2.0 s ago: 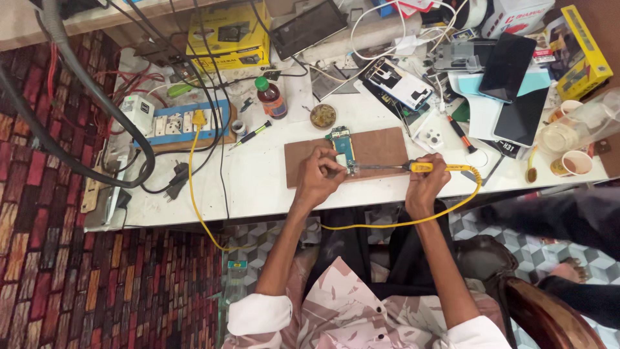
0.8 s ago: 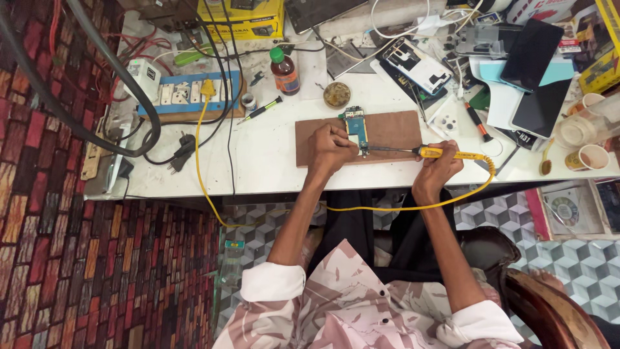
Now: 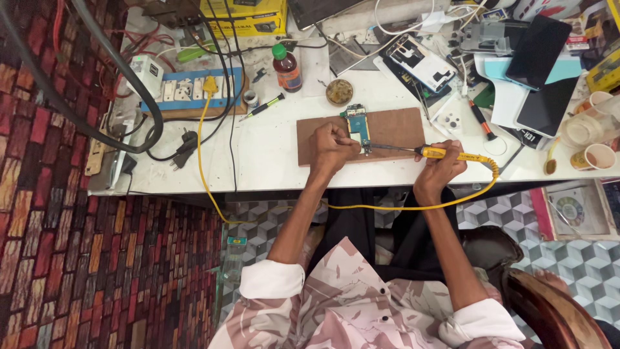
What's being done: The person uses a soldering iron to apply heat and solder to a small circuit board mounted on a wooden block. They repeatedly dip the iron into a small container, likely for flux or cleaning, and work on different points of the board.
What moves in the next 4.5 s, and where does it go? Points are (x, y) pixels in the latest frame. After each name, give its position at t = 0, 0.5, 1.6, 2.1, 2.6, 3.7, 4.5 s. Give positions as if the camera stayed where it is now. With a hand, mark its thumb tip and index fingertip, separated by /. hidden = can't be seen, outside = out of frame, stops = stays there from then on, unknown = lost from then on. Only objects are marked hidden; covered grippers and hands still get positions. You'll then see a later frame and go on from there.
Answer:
yellow soldering iron: (427, 152) (426, 152) (422, 157) (440, 155) (437, 154) (430, 155) (427, 158)
left hand: (354, 142)/(344, 141) (357, 143)/(341, 143) (355, 148)/(340, 148) (357, 147)/(344, 135) (364, 150)/(354, 137) (363, 150)/(350, 129) (360, 150)/(348, 132)
right hand: (453, 144)/(436, 151) (455, 142)/(434, 151) (450, 149)/(436, 164) (466, 148)/(452, 157) (466, 148)/(451, 156) (459, 148)/(445, 154) (457, 151)/(442, 157)

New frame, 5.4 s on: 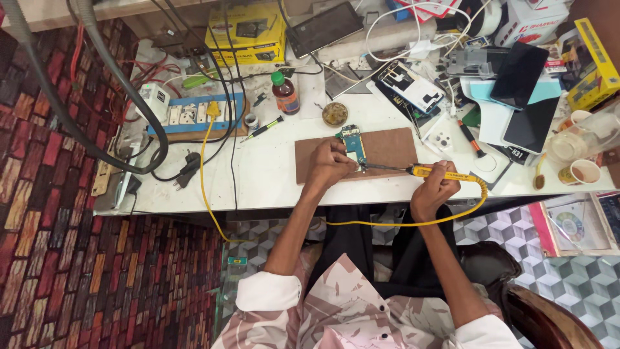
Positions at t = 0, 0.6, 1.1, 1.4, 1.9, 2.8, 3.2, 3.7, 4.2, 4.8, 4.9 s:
yellow soldering iron: (418, 171) (414, 170) (408, 168) (404, 166) (398, 167) (386, 175) (437, 155) (430, 166) (428, 167) stops
left hand: (356, 165)/(344, 148) (356, 166)/(345, 150) (358, 166)/(347, 153) (357, 166)/(346, 151) (357, 168)/(348, 145) (358, 165)/(349, 147) (355, 163)/(342, 142) (359, 165)/(346, 141) (359, 167)/(341, 135) stops
right hand: (443, 163)/(429, 176) (436, 157)/(426, 171) (427, 157)/(420, 169) (420, 154)/(421, 169) (409, 155)/(415, 171) (393, 165)/(403, 181) (469, 154)/(445, 157) (460, 156)/(440, 165) (455, 155)/(438, 165) (453, 155)/(434, 166) (451, 156)/(432, 165)

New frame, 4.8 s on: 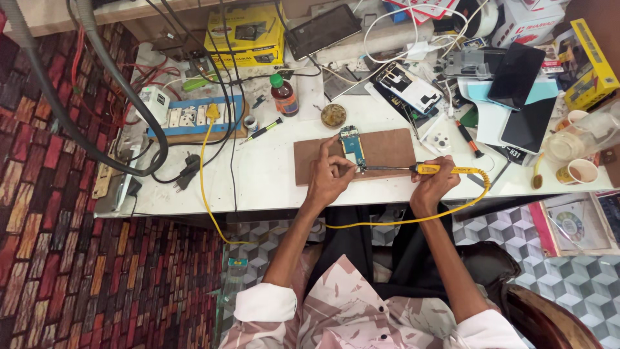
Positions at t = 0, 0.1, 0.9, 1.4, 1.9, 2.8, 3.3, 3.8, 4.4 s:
yellow soldering iron: (421, 169) (421, 169) (417, 168) (418, 169) (419, 170) (440, 165) (440, 167) (445, 166) (448, 167)
left hand: (353, 169)/(336, 135) (354, 169)/(337, 136) (355, 167)/(340, 137) (356, 167)/(340, 135) (355, 167)/(338, 135) (341, 152)/(324, 130) (354, 141)/(340, 120) (360, 144)/(365, 128) (356, 138)/(360, 131)
right hand: (449, 157)/(430, 168) (447, 157)/(429, 167) (443, 158)/(424, 168) (444, 158)/(426, 167) (448, 160)/(431, 167) (467, 160)/(450, 164) (467, 162)/(451, 164) (471, 165)/(456, 166) (473, 165)/(458, 166)

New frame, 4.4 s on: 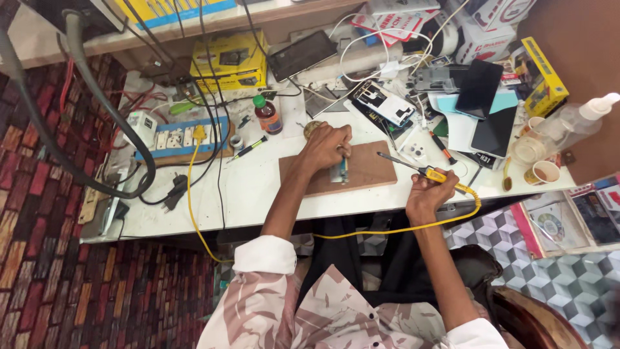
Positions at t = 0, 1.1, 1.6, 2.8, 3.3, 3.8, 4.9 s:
yellow soldering iron: (431, 174) (421, 177) (415, 175) (410, 172) (408, 172) (404, 173) (401, 172)
left hand: (343, 149)/(347, 142) (329, 170)/(318, 168) (333, 173)/(320, 153) (315, 178)/(309, 166) (325, 166)/(319, 150) (336, 169)/(329, 140) (336, 179)/(325, 153)
right hand: (454, 171)/(440, 172) (447, 169)/(433, 173) (438, 168)/(424, 174) (436, 165)/(421, 172) (433, 163)/(418, 171) (429, 162)/(414, 171) (428, 160)/(413, 170)

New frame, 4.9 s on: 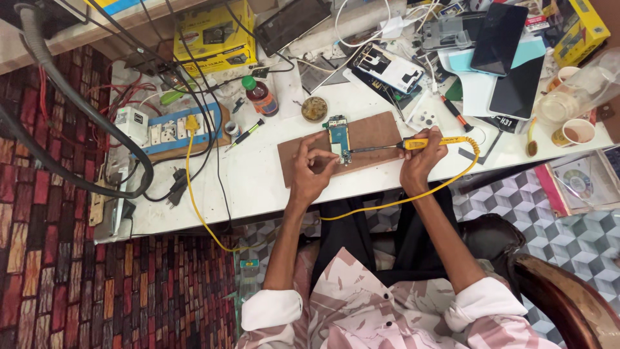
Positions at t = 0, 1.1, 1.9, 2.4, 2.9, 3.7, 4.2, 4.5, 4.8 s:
yellow soldering iron: (409, 144) (404, 149) (402, 149) (399, 150) (401, 150) (401, 150) (399, 154) stops
left hand: (338, 160)/(323, 134) (338, 159)/(326, 152) (338, 159)/(327, 157) (338, 160)/(327, 158) (340, 159)/(329, 152) (343, 161)/(329, 137) stops
right hand: (438, 128)/(421, 140) (433, 131)/(418, 141) (430, 132)/(413, 143) (422, 133)/(412, 144) (423, 135)/(412, 147) (420, 135)/(413, 150) (417, 138)/(411, 150) stops

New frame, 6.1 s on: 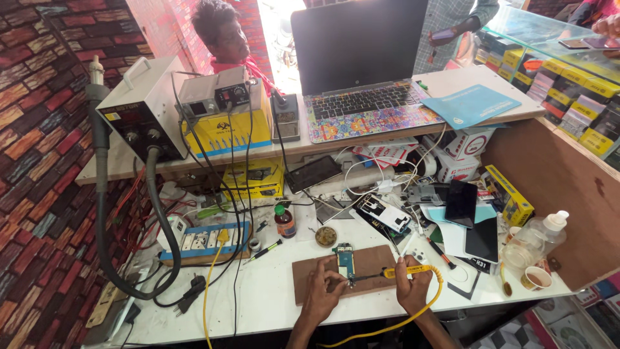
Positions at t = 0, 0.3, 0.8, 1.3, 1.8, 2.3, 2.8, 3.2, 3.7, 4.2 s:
yellow soldering iron: (389, 273) (388, 272) (389, 277) (397, 276) (421, 261) stops
left hand: (346, 283)/(335, 257) (345, 281)/(328, 259) (347, 283)/(326, 264) (341, 275)/(317, 260) (326, 266)/(300, 261) (317, 266)/(305, 262) (326, 266)/(316, 261) (332, 261)/(319, 245) (336, 259)/(327, 243) (336, 264)/(323, 258)
right hand: (399, 260)/(401, 275) (400, 259)/(402, 274) (399, 263)/(399, 276) (411, 263)/(405, 276) (442, 257)/(431, 249) (437, 258)/(425, 264) (436, 257)/(424, 265) (436, 259)/(423, 267) (438, 260)/(430, 255) (437, 258)/(428, 256)

